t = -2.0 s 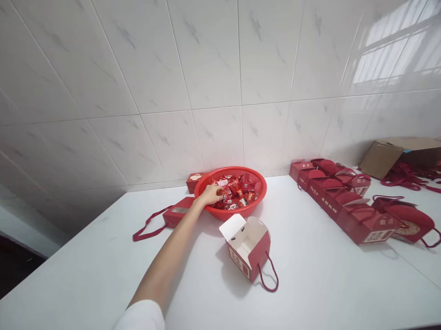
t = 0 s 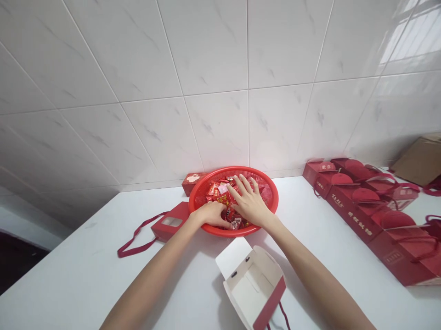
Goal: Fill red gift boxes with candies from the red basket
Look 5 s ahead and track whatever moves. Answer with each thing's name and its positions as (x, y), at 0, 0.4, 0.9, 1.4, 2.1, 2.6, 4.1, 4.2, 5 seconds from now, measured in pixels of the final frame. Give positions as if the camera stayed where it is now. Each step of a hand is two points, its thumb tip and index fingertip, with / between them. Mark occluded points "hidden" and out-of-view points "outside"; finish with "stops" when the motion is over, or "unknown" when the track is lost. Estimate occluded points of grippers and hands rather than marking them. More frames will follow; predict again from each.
left hand: (231, 228)/(221, 221) (225, 225)/(228, 222) (231, 203)/(235, 204) (235, 201)/(240, 200) (218, 198)/(220, 190) (221, 210)/(218, 205) (220, 185)/(221, 181) (220, 186)/(221, 182) (216, 185)/(214, 176)
right hand: (234, 203)/(227, 186) (237, 203)/(230, 191) (243, 201)/(232, 195) (245, 202)/(236, 200) (244, 191)/(250, 192) (245, 187)/(248, 189) (246, 185)/(248, 188) (245, 186)/(246, 189) (243, 190)/(243, 193)

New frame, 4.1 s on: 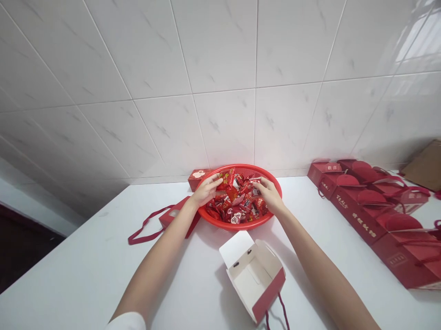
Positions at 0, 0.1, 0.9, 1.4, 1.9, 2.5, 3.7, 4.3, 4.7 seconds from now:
left hand: (225, 181)/(226, 177) (225, 181)/(226, 178) (222, 181)/(219, 172) (219, 201)/(226, 193) (225, 204)/(219, 185) (220, 194)/(224, 184) (223, 205)/(230, 186) (225, 206)/(233, 189) (230, 189)/(230, 177)

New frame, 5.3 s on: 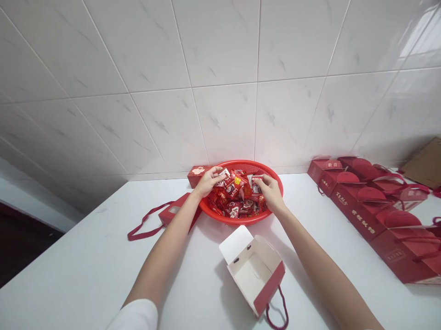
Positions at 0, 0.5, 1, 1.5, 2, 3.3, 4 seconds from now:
red candy packet with white end: (224, 176) (226, 179) (226, 180) (225, 180) (226, 181) (231, 192) (235, 188)
left hand: (228, 177)/(225, 171) (230, 180)/(230, 174) (231, 181)/(229, 178) (229, 180)/(226, 182) (231, 182)/(229, 184) (231, 186)/(234, 183) (233, 189)/(234, 185)

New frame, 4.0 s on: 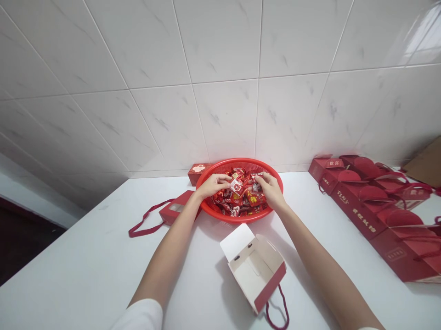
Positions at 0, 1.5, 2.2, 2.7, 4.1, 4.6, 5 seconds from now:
left hand: (233, 187)/(234, 183) (233, 197)/(238, 189) (228, 204)/(232, 194) (224, 206)/(228, 201) (235, 200)/(235, 194) (234, 189)/(234, 182) (234, 188)/(234, 180)
right hand: (253, 175)/(256, 179) (252, 179)/(256, 181) (252, 180)/(255, 180) (252, 180)/(255, 181) (251, 180)/(254, 181) (246, 185)/(248, 182) (243, 192)/(245, 184)

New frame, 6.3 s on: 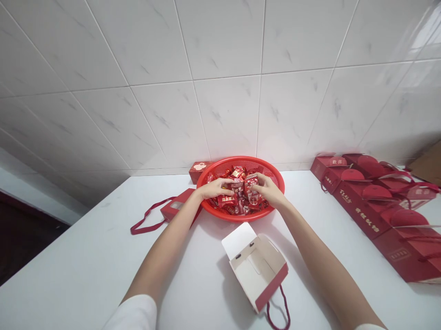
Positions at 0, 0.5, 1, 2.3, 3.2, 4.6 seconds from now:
left hand: (236, 196)/(242, 186) (232, 198)/(242, 182) (235, 189)/(235, 180) (229, 214)/(235, 206) (234, 208)/(238, 204) (242, 211)/(228, 200)

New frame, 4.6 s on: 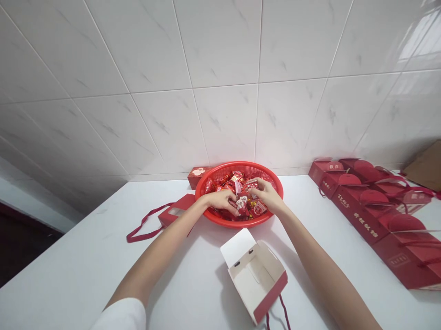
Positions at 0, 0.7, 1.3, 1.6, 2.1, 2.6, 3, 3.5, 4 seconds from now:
bunch of red and white wrapped candies: (252, 187) (252, 185) (255, 181) (252, 183) (262, 180) (261, 183) (260, 187) (265, 186) (261, 186)
dark red candy with white print: (241, 203) (240, 184) (237, 179) (236, 177) (232, 181) (234, 185) (241, 188) hidden hidden
left hand: (241, 217)/(227, 205) (243, 194)/(233, 196) (231, 184)/(241, 177) (233, 189)/(245, 178) (237, 186)/(237, 177) (241, 189)/(242, 183) (248, 193)/(247, 185) (224, 185)/(228, 183) (234, 182)/(233, 181)
right hand: (248, 189)/(247, 184) (246, 193)/(246, 184) (252, 183)/(252, 181) (243, 187)/(246, 178) (256, 185)/(259, 173) (251, 190)/(256, 174) (250, 191)/(251, 181) (262, 178)/(264, 174) (261, 181)/(261, 174)

